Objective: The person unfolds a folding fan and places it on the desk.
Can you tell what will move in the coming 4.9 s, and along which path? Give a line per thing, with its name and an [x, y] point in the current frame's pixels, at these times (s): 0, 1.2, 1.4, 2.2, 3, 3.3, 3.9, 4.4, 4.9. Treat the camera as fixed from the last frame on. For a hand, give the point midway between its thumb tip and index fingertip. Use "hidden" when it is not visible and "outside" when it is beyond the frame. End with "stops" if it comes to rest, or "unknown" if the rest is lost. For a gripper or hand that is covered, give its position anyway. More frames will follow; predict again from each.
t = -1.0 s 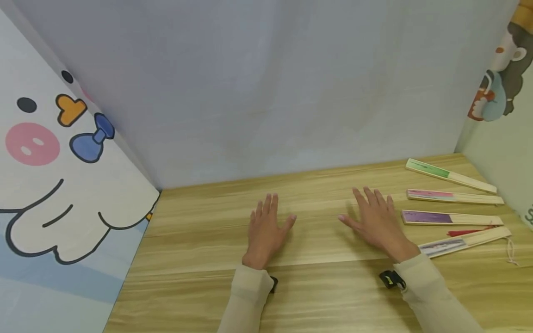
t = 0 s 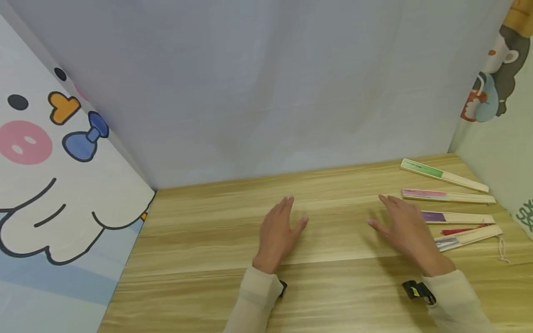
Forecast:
white floral folding fan: [456, 240] [456, 240] [458, 245] [459, 243] [452, 245] [450, 249] [436, 253] [418, 243] [395, 234]
purple folding fan with tassel: [446, 217] [446, 217] [446, 217] [446, 217] [446, 217] [446, 217] [447, 219] [441, 219] [428, 213]
left hand: [294, 205] [314, 212] [317, 212] [333, 220] [344, 224] [348, 227] [356, 230] stops
right hand: [364, 206] [437, 226] [443, 229] [447, 234] [449, 243] [444, 247] [427, 249] [410, 241] [387, 235]

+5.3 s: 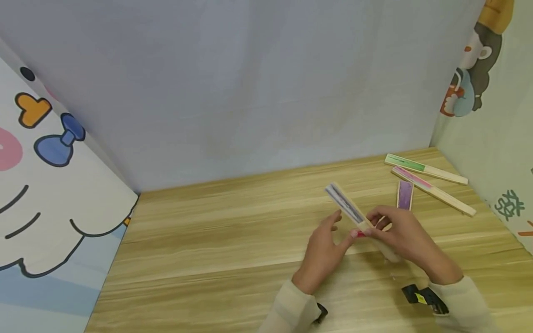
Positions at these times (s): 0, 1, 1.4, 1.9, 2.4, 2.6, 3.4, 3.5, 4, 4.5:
white floral folding fan: [363, 223] [340, 219] [333, 218] [330, 218] [327, 217] [327, 217] [323, 212] [323, 211] [320, 208] [318, 206]
purple folding fan with tassel: [404, 203] [401, 214] stops
left hand: [341, 216] [329, 213] [323, 212] [320, 210] [316, 210] [315, 210] [310, 208] [308, 208] [303, 207] [298, 207]
right hand: [355, 224] [332, 217] [325, 215] [324, 213] [323, 213] [322, 213] [323, 210] stops

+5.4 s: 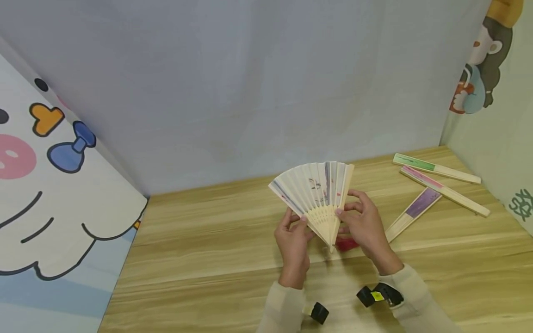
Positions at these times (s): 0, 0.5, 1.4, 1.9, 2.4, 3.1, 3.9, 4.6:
white floral folding fan: [320, 203] [318, 200] [315, 192] [312, 192] [311, 191] [308, 189] [304, 186] [301, 184]
left hand: [294, 208] [290, 207] [281, 206] [276, 206] [274, 206] [268, 208] [262, 209] [258, 212]

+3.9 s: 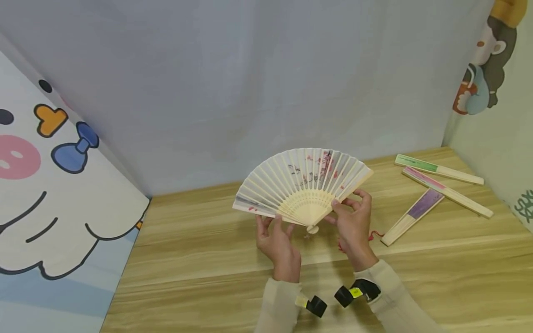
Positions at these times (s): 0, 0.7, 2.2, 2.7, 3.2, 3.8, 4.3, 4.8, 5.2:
white floral folding fan: [306, 187] [303, 185] [272, 184] [241, 190] [219, 199] [197, 210] [195, 213] stops
left hand: [264, 210] [260, 213] [232, 215] [207, 220] [188, 226] [168, 234] [163, 236] unknown
right hand: [335, 193] [333, 195] [303, 197] [272, 197] [249, 204] [228, 211] [225, 212] [223, 218] [231, 218]

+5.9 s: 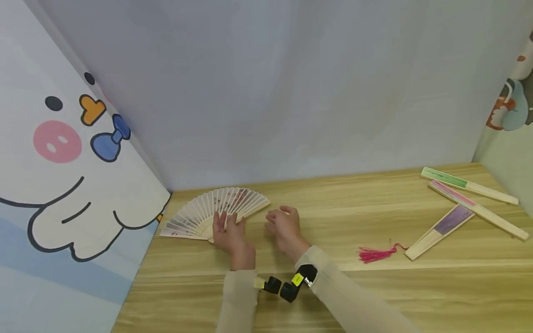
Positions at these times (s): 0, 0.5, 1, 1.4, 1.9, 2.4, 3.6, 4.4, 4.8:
left hand: [223, 210] [251, 207] [265, 208] [274, 208] [283, 208] [293, 210] [320, 214] [333, 216] [339, 217]
right hand: [272, 206] [292, 200] [314, 198] [332, 197] [354, 197] [376, 198] [439, 208] [436, 214] [421, 216]

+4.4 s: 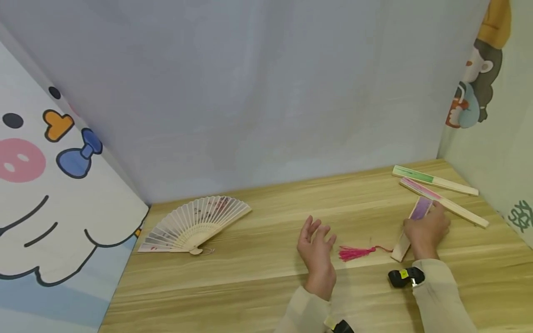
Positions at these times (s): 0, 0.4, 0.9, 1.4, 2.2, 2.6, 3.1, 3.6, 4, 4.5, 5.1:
purple folding fan with tassel: [411, 228] [406, 230] [370, 228] [351, 231] [336, 233] [331, 233] [327, 230] [324, 225] [322, 223] [318, 219] [317, 215]
left hand: [312, 217] [318, 218] [321, 218] [325, 216] [321, 218] [317, 219] [313, 220] [306, 218] [300, 217] [292, 217] [287, 216]
right hand: [408, 209] [394, 212] [362, 209] [342, 210] [327, 212] [324, 210] [322, 210] [324, 208] [327, 207] [329, 205] [333, 203]

